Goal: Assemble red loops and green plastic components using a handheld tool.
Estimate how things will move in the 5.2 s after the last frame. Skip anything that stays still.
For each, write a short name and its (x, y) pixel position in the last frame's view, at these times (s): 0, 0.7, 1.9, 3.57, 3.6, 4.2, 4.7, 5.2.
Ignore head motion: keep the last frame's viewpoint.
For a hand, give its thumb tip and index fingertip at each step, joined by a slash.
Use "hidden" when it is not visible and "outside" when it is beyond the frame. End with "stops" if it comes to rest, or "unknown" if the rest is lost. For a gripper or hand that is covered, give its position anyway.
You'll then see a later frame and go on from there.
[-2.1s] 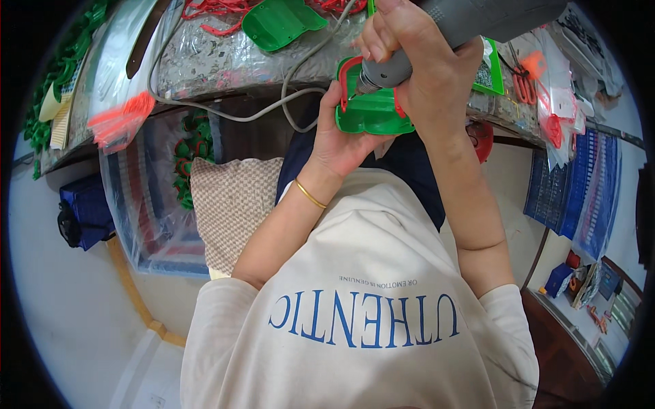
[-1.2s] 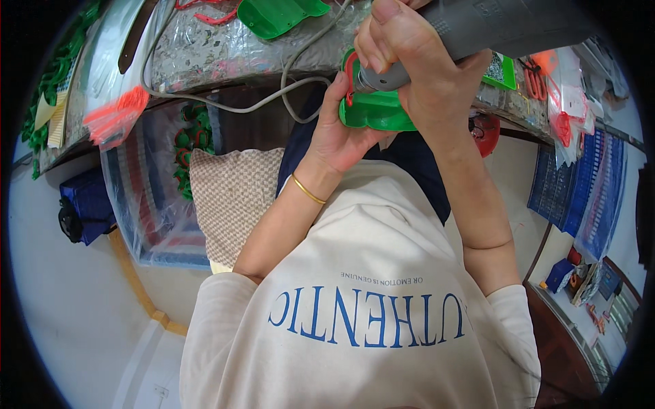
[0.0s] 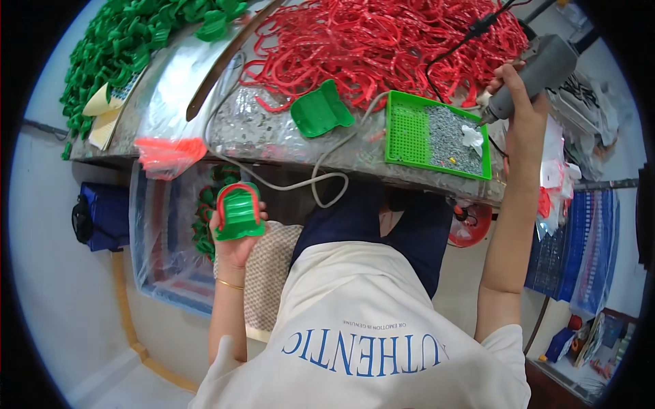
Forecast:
gray electric screwdriver: (532, 76) (525, 69) (522, 78) (512, 67) stops
green plastic shell: (320, 110) (320, 110) (309, 124) (344, 164) (345, 164) (338, 136) (340, 134) (350, 121)
red plastic loop: hidden hidden hidden (389, 36) (390, 36) (377, 69) (346, 107) (355, 107)
left hand: (212, 211)/(247, 190) (215, 177)/(198, 167) (333, 127)/(357, 128) (305, 139)/(343, 124) (303, 137)/(342, 122) (298, 118)/(325, 102) (313, 122)/(342, 110) (312, 103)/(342, 90)
right hand: (506, 69)/(506, 63) (512, 60)/(514, 51) (515, 81)/(513, 64) (379, 48)/(387, 45) (378, 49)/(386, 45) (368, 98)/(362, 92) (352, 132)/(353, 125) (368, 99)/(363, 90)

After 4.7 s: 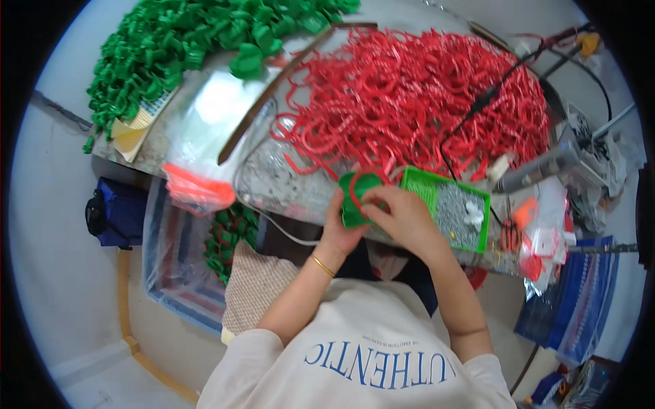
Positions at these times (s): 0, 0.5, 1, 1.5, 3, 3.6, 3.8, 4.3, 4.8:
gray electric screwdriver: (539, 168) (539, 168) (539, 168) (539, 168) (539, 168) (539, 168) (539, 168) (539, 168) (498, 156)
green plastic shell: (357, 199) (367, 191) (375, 204) (374, 199) (382, 216) (385, 219) (384, 223) (382, 242) (400, 264)
red plastic loop: (365, 184) (373, 182) (373, 178) (367, 178) (391, 203) (386, 206) (386, 207) (387, 223) (408, 248)
left hand: (335, 189)/(361, 178) (336, 176)/(364, 161) (347, 194)/(375, 183) (344, 191)/(371, 181) (373, 226)/(375, 186) (390, 238)/(377, 188) (384, 234)/(377, 191) (358, 231)/(389, 208) (389, 256)/(413, 238)
right hand: (368, 209)/(369, 201) (386, 176)/(383, 166) (389, 169)/(390, 163) (382, 174)/(383, 167) (403, 208)/(404, 205) (403, 211)/(406, 209) (401, 216)/(404, 211) (403, 238)/(408, 212) (523, 148)/(523, 111)

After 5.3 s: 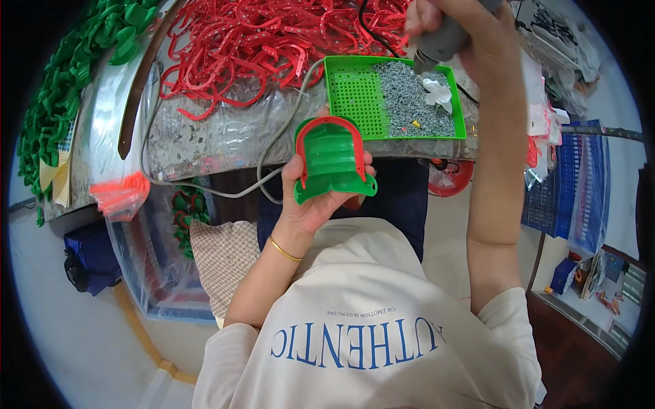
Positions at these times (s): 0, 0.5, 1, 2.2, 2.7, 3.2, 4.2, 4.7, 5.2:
gray electric screwdriver: (453, 29) (411, 24) (401, 27) (404, 39) (404, 45) (426, 18) (376, 40) (398, 44) (393, 66)
green plastic shell: (332, 160) (318, 152) (319, 153) (329, 150) (331, 150) (305, 156) (295, 145) (300, 140) (301, 141)
red plastic loop: (330, 133) (314, 125) (315, 126) (325, 126) (327, 126) (301, 130) (290, 121) (294, 116) (295, 117)
left hand: (292, 158)/(332, 116) (274, 147)/(327, 122) (283, 145)/(319, 116) (293, 145)/(340, 126) (298, 146)/(333, 119) (267, 149)/(319, 124) (254, 139)/(313, 119) (262, 133)/(312, 114) (261, 137)/(307, 118)
right hand: outside (363, 19)/(368, 18) (356, 22)/(365, 20) (333, 31)/(342, 22) (328, 33)/(344, 28) outside (323, 42)/(328, 52) (327, 36)/(333, 30) (319, 59)/(327, 53)

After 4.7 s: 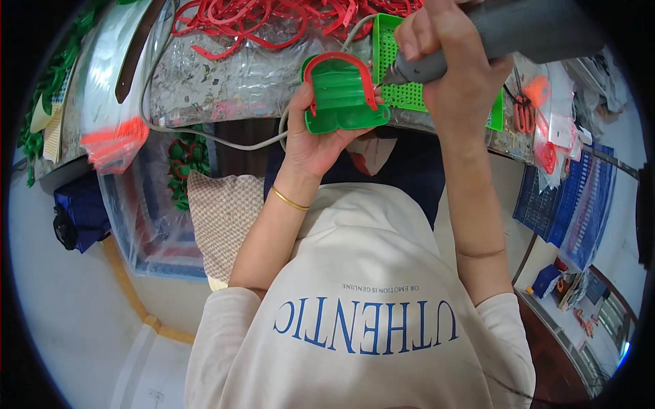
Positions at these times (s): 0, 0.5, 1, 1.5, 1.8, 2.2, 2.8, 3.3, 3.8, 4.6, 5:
gray electric screwdriver: (501, 34) (490, 53) (488, 64) (555, 34) (482, 2) (468, 7) (497, 8) (433, 29) (441, 40) hidden (577, 32)
green plastic shell: (341, 95) (342, 97) (342, 96) (336, 105) (333, 97) (334, 98) (339, 91) (345, 105) (348, 114) (268, 146) (169, 192)
red plastic loop: (339, 67) (340, 69) (339, 67) (334, 77) (332, 69) (331, 70) (335, 64) (327, 65) (328, 72) (266, 115) (164, 191)
left hand: (300, 79)/(357, 70) (299, 83)/(351, 73) (294, 85)/(348, 74) (293, 90)/(349, 79) (284, 84)/(347, 73) (280, 82)/(352, 72) (289, 76)/(356, 70) (301, 75)/(356, 67) (310, 77)/(356, 72) (226, 132)/(276, 107) (151, 185)/(158, 179)
right hand: outside (417, 14)/(422, 11) (427, 37)/(421, 36) outside outside outside outside (412, 24)/outside (335, 8)/(347, 14) (578, 47)/outside (546, 3)/outside

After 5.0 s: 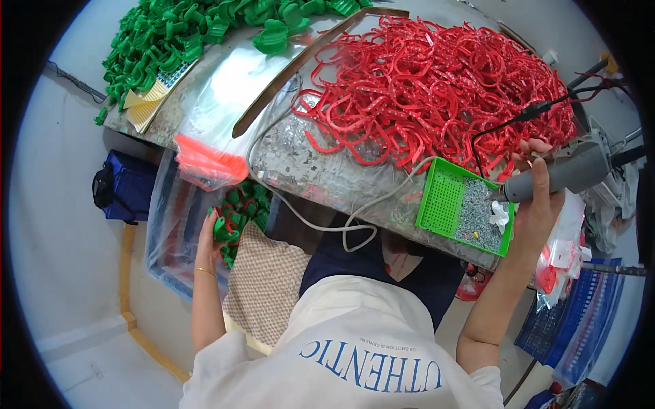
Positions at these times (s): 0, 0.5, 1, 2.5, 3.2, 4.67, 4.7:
gray electric screwdriver: (558, 174) (557, 176) (568, 182) (556, 149) stops
green plastic shell: (270, 39) (270, 39) (270, 34) (388, 273) hidden (404, 233) (404, 234)
left hand: (214, 214)/(219, 213) (292, 54)/(286, 41) (286, 47)/(284, 46) (358, 199)/(391, 207) unknown
right hand: (539, 158)/(535, 140) (547, 180)/(544, 150) (548, 194)/(557, 170) (416, 265)/(414, 247) (400, 131)/(409, 123) (428, 205)/(421, 195) (427, 205)/(421, 196)

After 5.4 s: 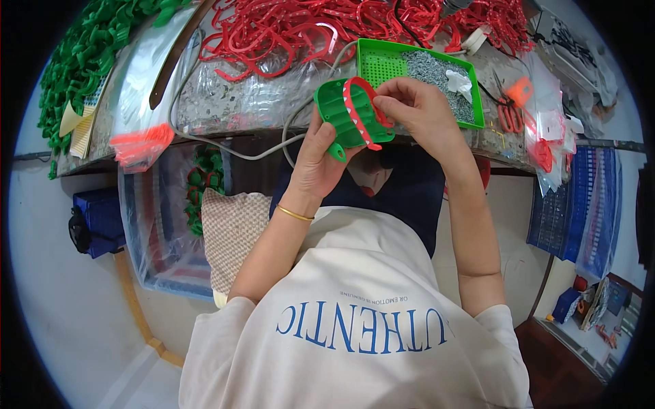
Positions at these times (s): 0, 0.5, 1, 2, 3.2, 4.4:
gray electric screwdriver: (457, 5) (457, 5) hidden hidden (470, 11) (434, 18)
green plastic shell: (348, 116) (350, 117) (355, 121) (363, 134) (382, 130) (376, 113)
red plastic loop: (360, 102) (364, 102) (354, 103) (361, 110) (382, 104) (374, 90)
left hand: (329, 123)/(340, 93) (341, 129)/(335, 88) (353, 134)/(335, 87) (343, 138)/(363, 110) (356, 118)/(401, 120) (348, 99)/(393, 104)
right hand: (379, 99)/(379, 99) (375, 105)/(373, 102) (373, 104)/(377, 104) (387, 117)/(387, 109) outside (393, 6)/(402, 7)

